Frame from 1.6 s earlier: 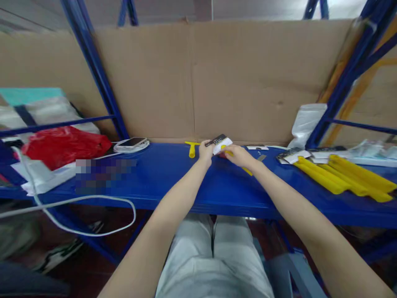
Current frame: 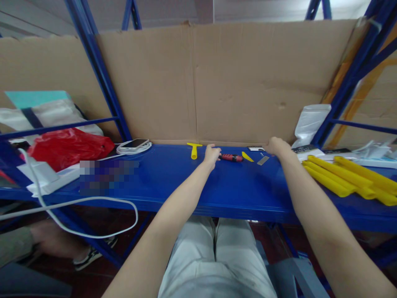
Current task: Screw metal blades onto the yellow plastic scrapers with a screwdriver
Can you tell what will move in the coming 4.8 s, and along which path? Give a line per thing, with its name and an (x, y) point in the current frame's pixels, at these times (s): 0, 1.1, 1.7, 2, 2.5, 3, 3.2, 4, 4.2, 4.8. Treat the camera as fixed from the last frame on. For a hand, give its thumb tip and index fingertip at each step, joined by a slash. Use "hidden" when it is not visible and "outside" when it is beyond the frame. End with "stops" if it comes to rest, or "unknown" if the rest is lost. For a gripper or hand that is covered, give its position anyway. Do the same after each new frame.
yellow plastic scraper: (194, 151) (194, 150) (201, 149) (203, 150) (204, 137) (200, 129) (208, 131) (224, 157) stops
metal blade: (263, 160) hidden (265, 160) (263, 162) (260, 162) (259, 161) (257, 158) (244, 149) (242, 150) (237, 146)
left hand: (220, 150)/(215, 143) (210, 150)/(208, 141) (201, 156)/(194, 144) (204, 155)/(199, 148) (206, 146)/(202, 140) (207, 140)/(203, 134) (211, 139)/(209, 136) (230, 158)/(227, 155) stops
right hand: (265, 147)/(266, 147) (258, 162)/(265, 162) (268, 164)/(270, 164) (267, 165)/(271, 165) (260, 166)/(268, 166) (259, 165)/(263, 166) (259, 161)/(261, 162) (246, 151)/(250, 154) (246, 152)/(249, 153) (239, 149)/(244, 152)

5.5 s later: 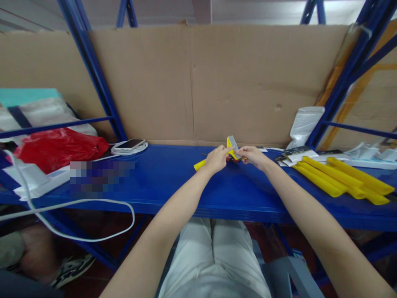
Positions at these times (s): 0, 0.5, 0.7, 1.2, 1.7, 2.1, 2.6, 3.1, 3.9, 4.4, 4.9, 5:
metal blade: (234, 146) (236, 147) (238, 148) (244, 154) (234, 152) (235, 153) (236, 155) (236, 155) hidden hidden (241, 153) (241, 153)
yellow plastic clamp plate: hidden hidden hidden hidden (243, 156) (242, 155) (251, 148) (252, 146) (237, 154) stops
left hand: (226, 156)/(234, 148) (227, 157)/(235, 150) (229, 157)/(237, 151) (234, 160)/(242, 154) (227, 158)/(234, 151) (227, 159)/(234, 152) (228, 160)/(234, 151) (228, 160)/(234, 153) (230, 160)/(232, 151) (229, 159)/(235, 153) stops
right hand: (231, 150)/(238, 154) (234, 155)/(240, 155) (236, 150)/(240, 152) (239, 148)/(241, 151) (243, 158)/(245, 160) (247, 158)/(246, 157) (252, 145)/(252, 148) (254, 145)/(252, 144) (232, 147)/(236, 151) (233, 150)/(239, 152) (259, 149)/(255, 147) (261, 154)/(256, 150)

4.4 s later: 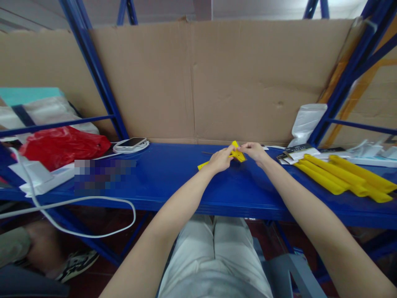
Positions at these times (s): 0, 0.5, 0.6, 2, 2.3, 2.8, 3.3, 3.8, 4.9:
small screw: hidden hidden hidden hidden (249, 158) (242, 149) (239, 149) hidden hidden
left hand: (230, 157)/(235, 151) (230, 156)/(234, 153) (231, 157)/(234, 154) (233, 159)/(236, 158) (233, 160)/(236, 158) (234, 160)/(238, 159) (234, 161)/(238, 159) (231, 157)/(236, 149) (228, 163)/(232, 154)
right hand: (233, 148)/(240, 150) (260, 147)/(256, 145) (262, 152)/(257, 148) (257, 155)/(254, 153) (250, 158)/(249, 159) (238, 146)/(241, 148) (238, 149)/(240, 148) (233, 149)/(238, 153) (252, 149)/(248, 151)

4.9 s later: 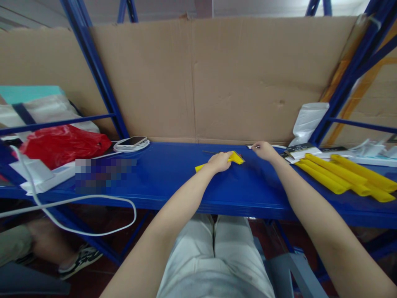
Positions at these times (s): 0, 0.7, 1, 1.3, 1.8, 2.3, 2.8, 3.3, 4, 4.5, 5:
yellow plastic scraper: (220, 162) (220, 162) (220, 161) (224, 149) (219, 164) (219, 164) (219, 164) (220, 166) (217, 164) stops
yellow plastic clamp plate: (237, 157) (237, 158) (236, 156) (231, 144) (230, 143) (230, 143) (228, 142) (230, 144) (221, 143) (217, 143) (217, 146)
red and black screwdriver: hidden hidden hidden (236, 156) (236, 156) (236, 156) (236, 156) (236, 156) (229, 155) (231, 149) (245, 139)
small screw: hidden hidden hidden hidden (239, 147) (237, 148) (235, 146) (237, 146) (227, 145) (224, 146) (223, 150)
left hand: (229, 162)/(232, 153) (229, 162)/(233, 153) (229, 160)/(233, 152) (228, 149)/(233, 142) (232, 153)/(233, 151) (232, 154)/(234, 152) (232, 152)/(232, 149) (233, 152)/(235, 149) (224, 150)/(223, 147) (221, 150)/(222, 147) (221, 152)/(222, 149)
right hand: (253, 148)/(248, 150) (262, 156)/(258, 155) (262, 156)/(259, 157) (260, 157)/(256, 157) (240, 147)/(239, 149) (238, 148)/(237, 150) (235, 146)/(236, 142) (236, 147)/(239, 142) (235, 159)/(235, 157) (236, 151)/(239, 151) (255, 127)/(255, 128)

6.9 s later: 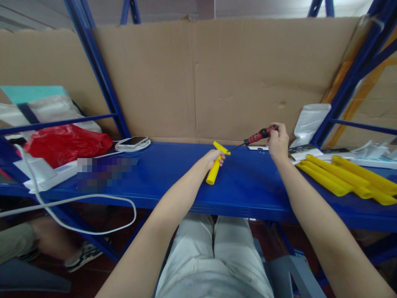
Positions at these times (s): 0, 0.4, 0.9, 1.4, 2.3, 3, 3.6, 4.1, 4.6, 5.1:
right hand: (271, 127)/(267, 125) (266, 125)/(266, 124) (265, 122)/(270, 128) (266, 121)/(268, 130) (266, 120)/(266, 130) (266, 121)/(267, 131) (267, 121)/(271, 131) (267, 120)/(269, 130) (271, 119)/(267, 128) (267, 121)/(270, 131)

